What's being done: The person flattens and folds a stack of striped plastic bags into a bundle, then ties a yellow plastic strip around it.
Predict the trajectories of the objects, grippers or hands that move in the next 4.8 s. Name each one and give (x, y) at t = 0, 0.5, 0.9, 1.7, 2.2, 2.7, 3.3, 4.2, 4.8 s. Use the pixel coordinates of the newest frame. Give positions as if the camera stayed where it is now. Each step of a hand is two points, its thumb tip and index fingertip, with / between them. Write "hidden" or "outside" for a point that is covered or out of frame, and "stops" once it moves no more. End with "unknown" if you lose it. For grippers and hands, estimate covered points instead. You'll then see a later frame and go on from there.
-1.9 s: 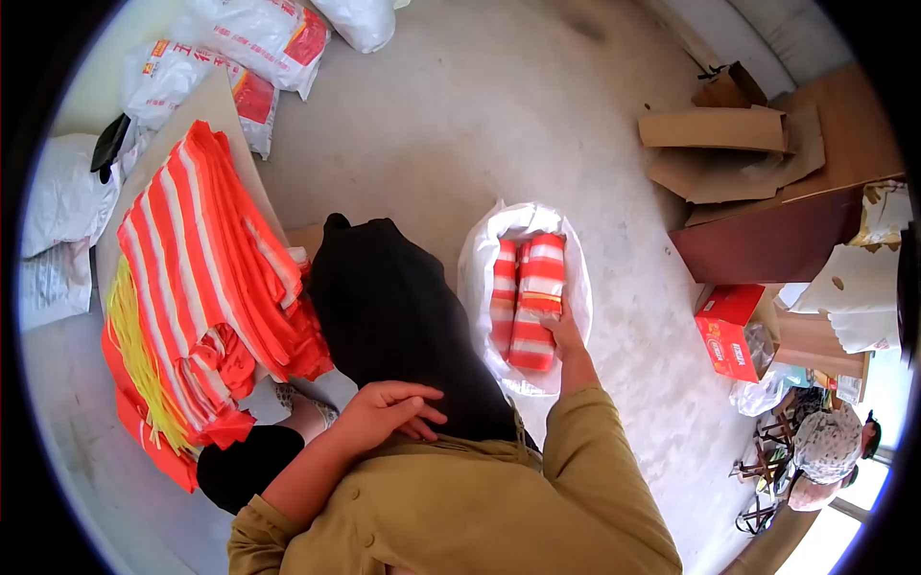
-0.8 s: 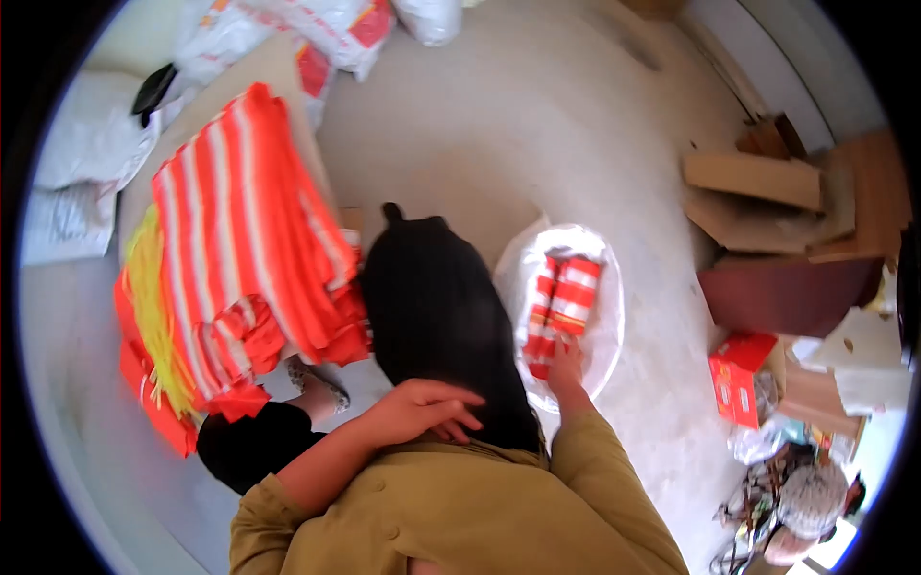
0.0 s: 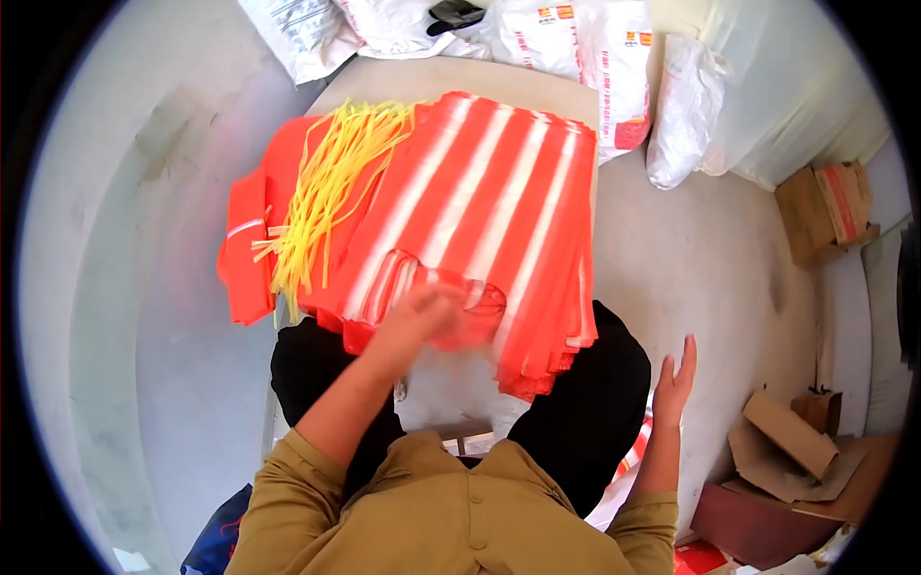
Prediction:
thin stack of red-and-white striped plastic bags: (475, 216) (475, 216) (475, 216) (473, 206) (477, 203) (464, 199) (467, 196) (477, 194) (499, 210)
left hand: (445, 298)/(459, 297) (382, 241)/(383, 217) (402, 252)/(404, 220) (413, 264)/(417, 228) (421, 237)/(424, 225) (353, 196)/(381, 192) (374, 193)/(387, 183) (428, 250)/(430, 219) (427, 227)/(421, 215)
right hand: (668, 357)/(688, 336) (494, 240)/(486, 211) (499, 227)/(496, 201) (469, 284)/(462, 270) (456, 259)/(456, 246) (468, 238)/(467, 230) (480, 231)/(477, 228) (456, 255)/(453, 240) (568, 249)/(575, 223)

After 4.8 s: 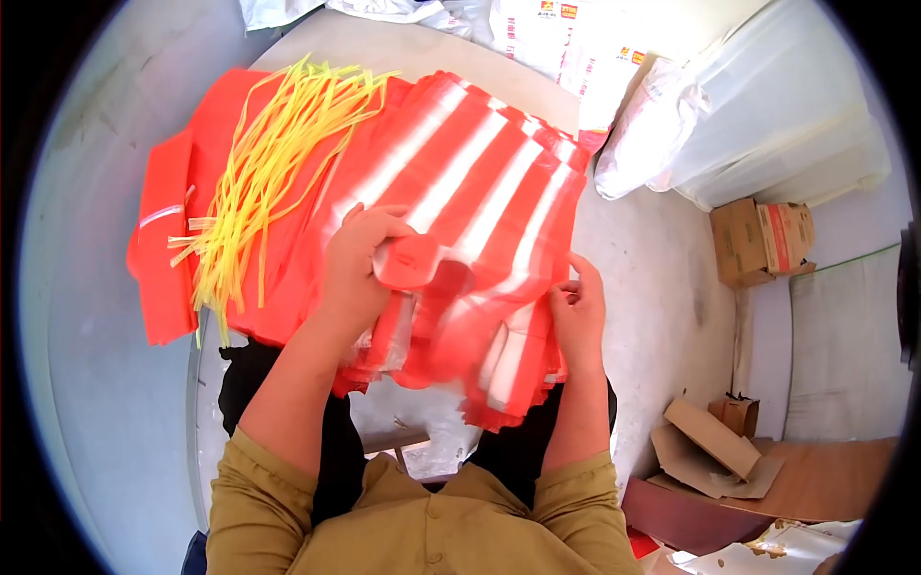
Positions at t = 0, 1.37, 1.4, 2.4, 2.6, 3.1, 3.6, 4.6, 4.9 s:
thin stack of red-and-white striped plastic bags: (475, 223) (615, 361) (597, 344) (454, 254) (454, 252) (464, 222) (472, 223) (454, 212) (455, 215)
left hand: (416, 255)/(411, 239) (507, 421)/(511, 407) (498, 407)/(501, 393) (412, 379)/(422, 365) (417, 379)/(428, 370) (446, 352)/(454, 356) (439, 349)/(447, 361) stops
right hand: (556, 284)/(567, 257) (693, 254)/(692, 251) (673, 233)/(674, 235) (502, 172)/(513, 152) (500, 178)/(511, 168) (503, 148)/(518, 105) (469, 300)/(481, 250) (414, 271)/(408, 225) (440, 301)/(434, 277)

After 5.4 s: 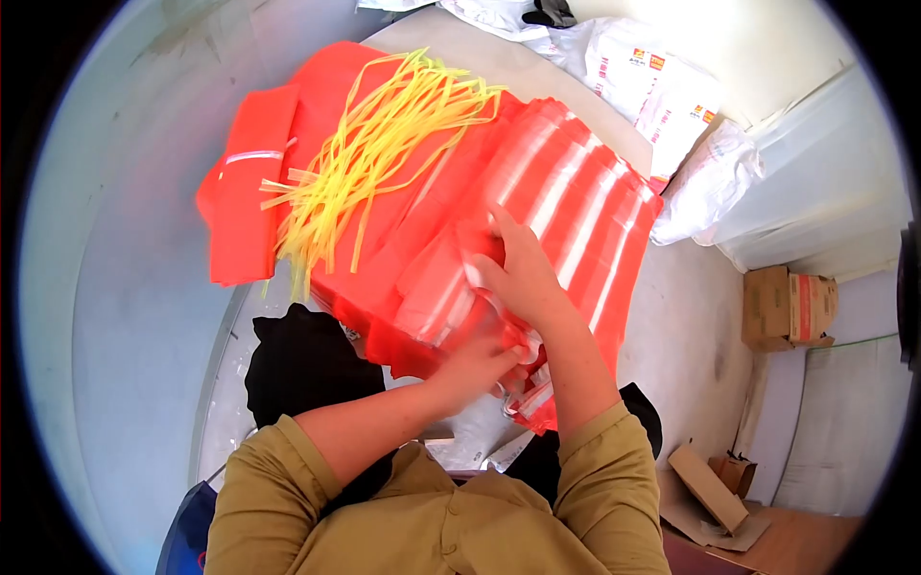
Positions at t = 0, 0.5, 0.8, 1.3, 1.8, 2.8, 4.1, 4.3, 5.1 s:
thin stack of red-and-white striped plastic bags: (554, 227) (552, 226) (552, 225) (552, 224) (552, 225) (559, 244) (569, 255) stops
left hand: (521, 348)/(526, 359) (528, 350)/(530, 359) (529, 349)/(530, 359) (528, 347)/(530, 359) (525, 346)/(526, 359) (526, 338)/(529, 354) (570, 353)/(576, 360) (575, 353)/(585, 349) (500, 363)/(516, 356)
right hand: (478, 264)/(494, 206) (461, 262)/(473, 196) (470, 262)/(476, 204) (461, 261)/(462, 201) (477, 278)/(479, 220) (566, 306)/(563, 276) (623, 352)/(633, 328) (621, 357)/(630, 333) (573, 408)/(578, 386)

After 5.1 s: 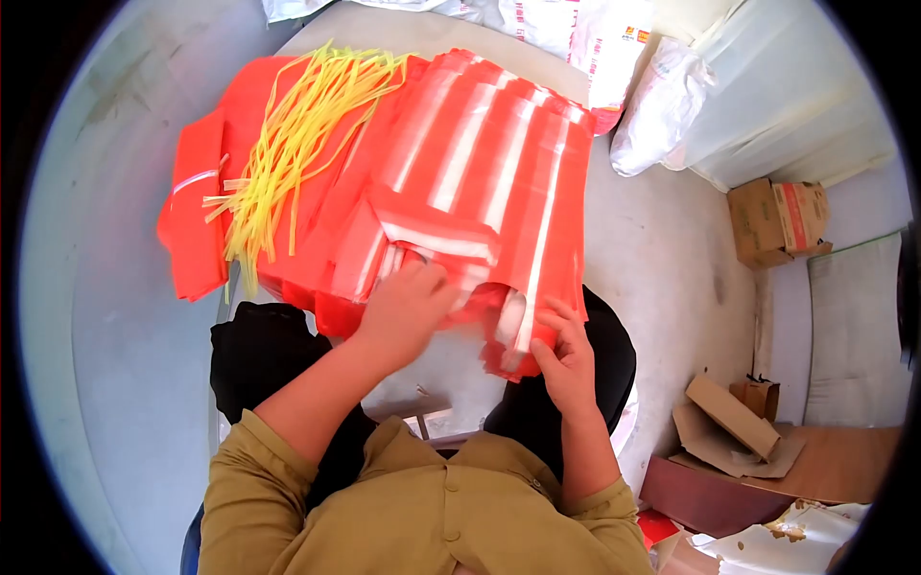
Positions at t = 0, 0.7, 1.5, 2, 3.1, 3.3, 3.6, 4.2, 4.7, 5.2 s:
thin stack of red-and-white striped plastic bags: (482, 187) (470, 180) (469, 168) (483, 159) (483, 158) (481, 157) (486, 157) (490, 180) stops
left hand: (438, 308)/(451, 296) (431, 298)/(438, 283) (445, 287)/(451, 277) (451, 245)/(459, 235) (433, 245)/(452, 217) (433, 241)/(452, 215) (412, 215)/(434, 197) (410, 221)/(404, 218) (408, 214)/(398, 215) (410, 207)/(398, 205)
right hand: (536, 344)/(535, 319) (534, 289)/(511, 265) (480, 231)/(474, 222) (475, 235)/(470, 222) (490, 257)/(477, 226) (491, 255)/(477, 223) (509, 241)/(497, 212) (527, 214)/(531, 217) (558, 232)/(557, 205) (567, 236)/(569, 227)

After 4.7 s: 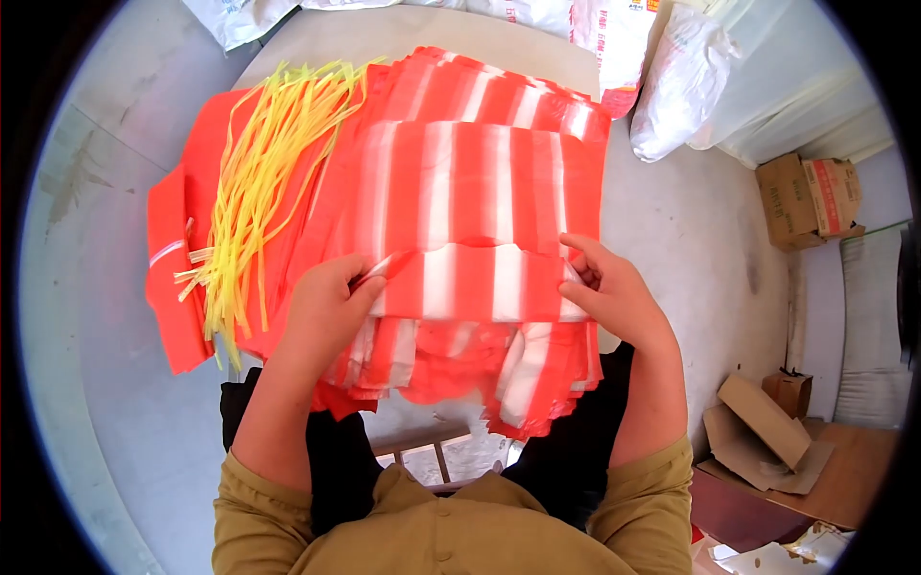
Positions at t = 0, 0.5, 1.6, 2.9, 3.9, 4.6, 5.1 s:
thin stack of red-and-white striped plastic bags: (472, 226) (476, 227) (468, 229) (469, 223) (465, 215) (471, 246) (466, 238)
left hand: (374, 282)/(364, 283) (373, 276)/(362, 273) (369, 282)/(360, 277) (376, 302)/(408, 263) (343, 288)/(363, 255) (354, 277)/(355, 269) (358, 240)/(358, 239)
right hand: (564, 285)/(562, 244) (576, 285)/(579, 270) (481, 254)/(469, 239) (550, 305)/(519, 261) (582, 288)/(558, 257) (586, 260)/(583, 256) (572, 228)/(580, 225)

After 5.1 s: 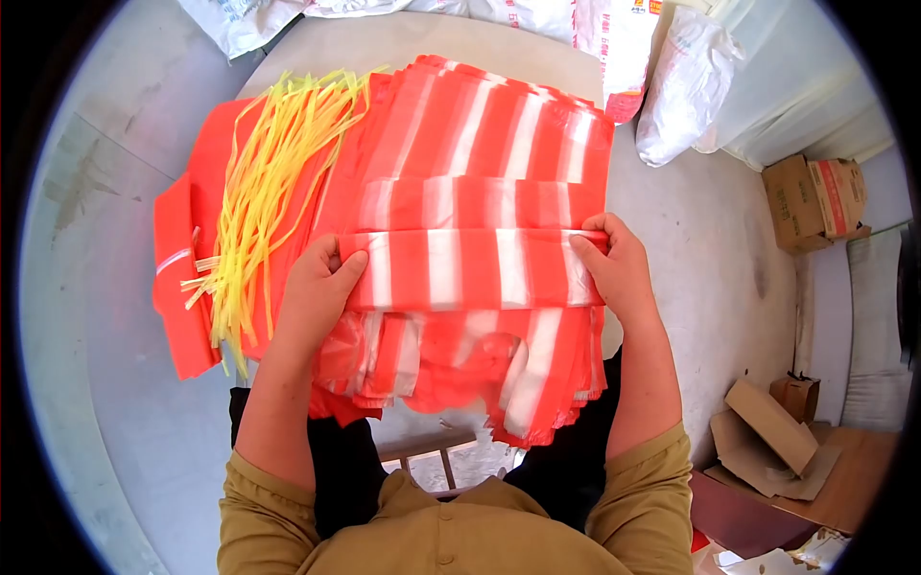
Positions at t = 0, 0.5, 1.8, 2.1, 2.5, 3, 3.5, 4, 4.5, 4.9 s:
thin stack of red-and-white striped plastic bags: (469, 249) (472, 252) (473, 250) (475, 246) (479, 251) (478, 261) (477, 260) (477, 253) (513, 231) (514, 284)
left hand: (362, 251)/(362, 250) (362, 255)/(345, 227) (392, 310)/(418, 248) (374, 299)/(398, 247) (369, 298)/(387, 261) (357, 237)/(350, 217) (438, 299)/(456, 248) (426, 274)/(444, 236) (401, 275)/(406, 247) (487, 351)/(470, 286)
right hand: (576, 238)/(584, 234) (574, 239)/(586, 221) (543, 304)/(523, 247) (551, 295)/(528, 244) (586, 290)/(563, 254) (593, 228)/(599, 212) (513, 289)/(490, 246) (517, 264)/(495, 233) (617, 223)/(620, 198) (605, 230)/(624, 189)

